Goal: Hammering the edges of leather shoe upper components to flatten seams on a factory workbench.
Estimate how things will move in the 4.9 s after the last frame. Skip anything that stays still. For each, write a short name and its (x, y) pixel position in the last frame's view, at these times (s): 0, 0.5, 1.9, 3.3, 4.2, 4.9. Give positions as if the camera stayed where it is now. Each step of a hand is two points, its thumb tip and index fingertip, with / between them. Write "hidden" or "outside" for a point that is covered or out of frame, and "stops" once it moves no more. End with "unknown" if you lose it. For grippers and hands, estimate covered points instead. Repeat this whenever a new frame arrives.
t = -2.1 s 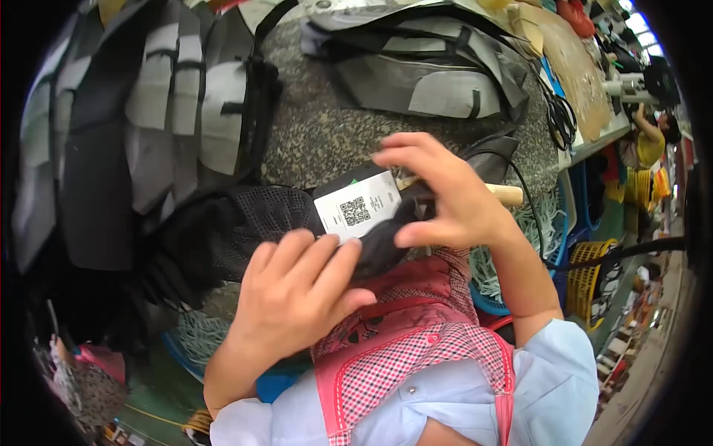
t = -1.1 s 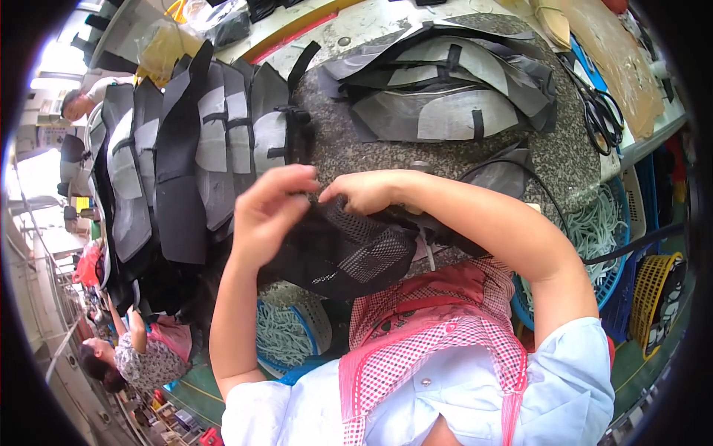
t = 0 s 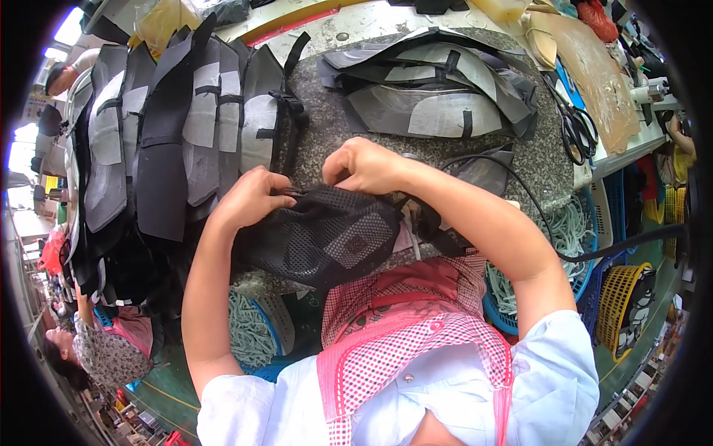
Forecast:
black mesh waist bag: (321, 234) (323, 217) (338, 206) (297, 216) (292, 227) (399, 167)
left hand: (290, 205)/(285, 193) (311, 174)/(311, 166) (401, 254)/(408, 244) (311, 249)/(296, 228) (52, 202)/(78, 215) unknown
right hand: (335, 192)/(334, 186) (342, 168)/(346, 152) outside (557, 153)/(538, 140) (380, 178)/(365, 139) (524, 205)/(525, 133)

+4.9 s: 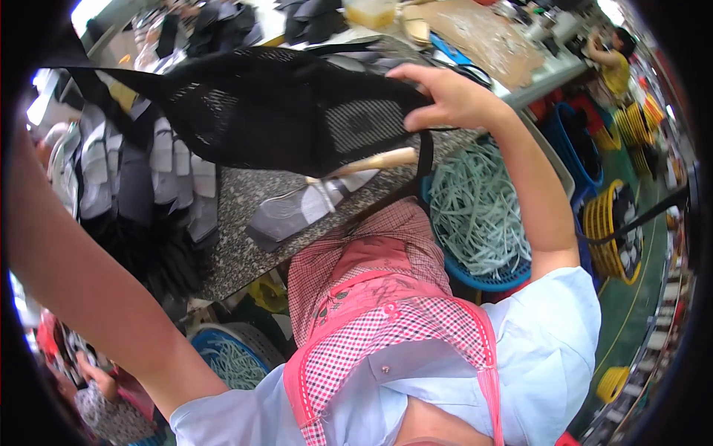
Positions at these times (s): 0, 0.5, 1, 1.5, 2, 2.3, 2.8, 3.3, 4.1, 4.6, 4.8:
black mesh waist bag: (290, 111) (548, 366) (496, 350) (497, 318) (485, 271) (490, 317) (472, 322) (463, 308) (478, 343) (392, 256) (401, 254)
right hand: (407, 125)/(387, 76) (532, 260)/(540, 225) (518, 284)/(467, 206) (594, 217)/(546, 158) (614, 389)/(610, 385) (556, 433)/(546, 426) outside/(504, 442) (541, 430)/(525, 423) (519, 311)/(498, 308) (386, 265)/(383, 255) (395, 261)/(391, 242)

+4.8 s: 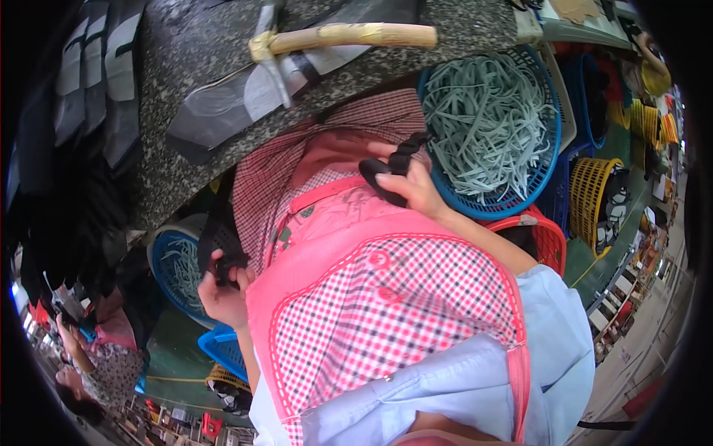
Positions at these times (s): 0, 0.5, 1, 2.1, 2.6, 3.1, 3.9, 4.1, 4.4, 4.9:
black mesh waist bag: (388, 176) (386, 177) (415, 146) (302, 210) (307, 219) (301, 208) (304, 214) (304, 214) (305, 217) (296, 219)
left hand: (194, 273)/(212, 246) (212, 247)/(231, 230) (228, 274)/(196, 251) (295, 231)/(282, 216) (305, 243)/(290, 206) (295, 234)/(269, 211) (297, 237)/(274, 206) (302, 242)/(284, 211) (303, 243)/(283, 218) (302, 238)/(275, 198)
right hand: (376, 179)/(368, 146) (378, 158)/(361, 144) (421, 123)/(411, 114) (313, 208)/(314, 199) (314, 224)/(310, 210) (309, 200)/(313, 203) (316, 214)/(320, 207) (315, 215)/(318, 209) (313, 217)/(318, 211) (308, 226)/(308, 214)

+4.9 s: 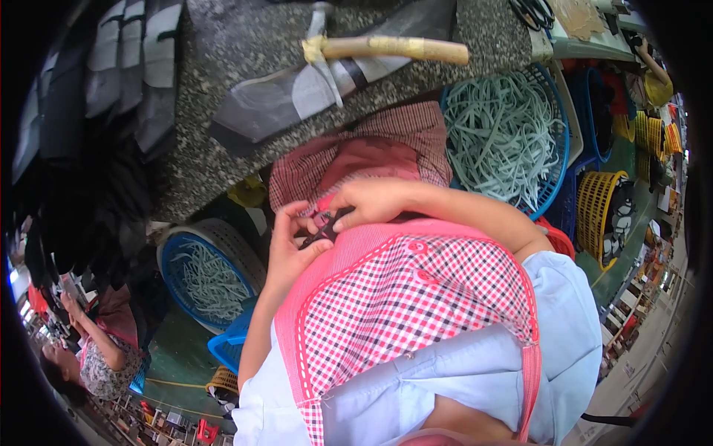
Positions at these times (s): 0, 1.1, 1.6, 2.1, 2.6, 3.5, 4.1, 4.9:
wooden-handled hammer: (365, 47) (360, 56) (367, 55) (367, 55) (367, 55) (364, 56) (405, 69) (390, 69)
gray leather shoe upper with pale patch: (331, 84) (331, 84) (331, 84) (331, 84) (331, 84) (339, 96) (382, 82) (372, 87)
left hand: (332, 244)/(305, 205) (277, 77)/(281, 64) (222, 106)/(222, 94) (244, 121)/(245, 110) (222, 117)/(225, 105) (290, 101)/(293, 89) (325, 112)/(333, 89) (317, 118)/(322, 98)
right hand: (339, 232)/(337, 221) (368, 79)/(335, 37) unknown

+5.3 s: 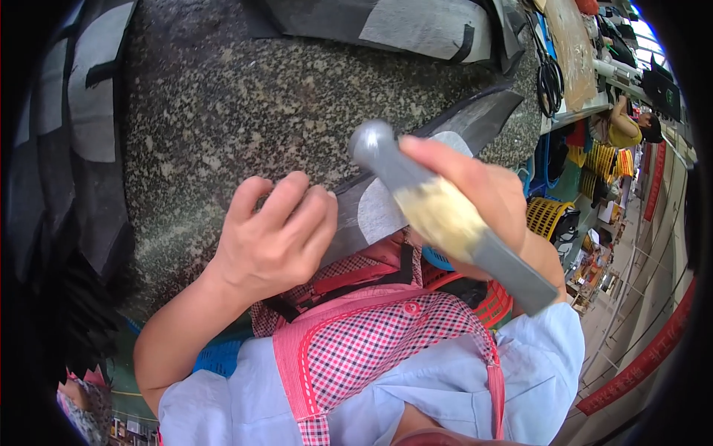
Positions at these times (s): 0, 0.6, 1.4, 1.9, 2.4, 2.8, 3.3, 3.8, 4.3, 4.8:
wooden-handled hammer: (446, 221) (392, 220) (385, 207) (397, 212) (366, 224) (373, 212) (363, 212) (557, 167) (540, 104) (478, 68)
gray leather shoe upper with pale patch: (401, 195) (404, 185) (407, 183) (404, 180) (402, 179) (408, 177) (415, 180) (431, 167) outside outside
left hand: (312, 224)/(323, 202) (291, 223)/(304, 201) (285, 206)/(298, 185) (285, 210)/(297, 190) (288, 212)/(289, 190) (289, 213)/(290, 201) (291, 219)/(286, 207) (354, 197)/(388, 167) (47, 128)/(55, 95) unknown
right hand: (397, 225)/(379, 161) (388, 233)/(367, 179) (376, 223)/(370, 170) (372, 212)/(364, 167) (357, 229)/(348, 182) (354, 221)/(346, 167) (350, 207)/(354, 171) (514, 157)/(528, 125) (511, 90)/(521, 70) (466, 60)/(484, 31)

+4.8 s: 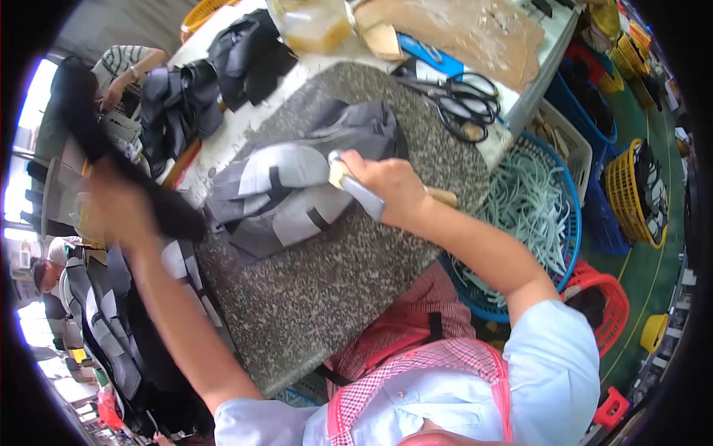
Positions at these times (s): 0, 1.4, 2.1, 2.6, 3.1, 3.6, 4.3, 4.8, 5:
wooden-handled hammer: (362, 187) (408, 290) (395, 269) (381, 270) (380, 268) (386, 281) (375, 304) (373, 313) (386, 250)
gray leather shoe upper with pale patch: (187, 273) (363, 341) (380, 350) (383, 347) (384, 344) (387, 347) (394, 337) (397, 335) (401, 309)
left hand: (109, 186)/(105, 178) (351, 278)/(353, 267) (349, 290)/(349, 276) (350, 297)/(350, 277) (349, 297)/(345, 282) (347, 303)/(344, 288) (351, 320)/(350, 302) (344, 326)/(343, 306) (346, 302)/(345, 286)
right hand: (355, 186)/(344, 159) (398, 293)/(381, 271) (392, 276)/(376, 251) (375, 272)/(363, 246) (372, 273)/(360, 251) (384, 283)/(369, 265) (370, 296)/(362, 279) (372, 302)/(353, 282) (373, 261)/(352, 239)

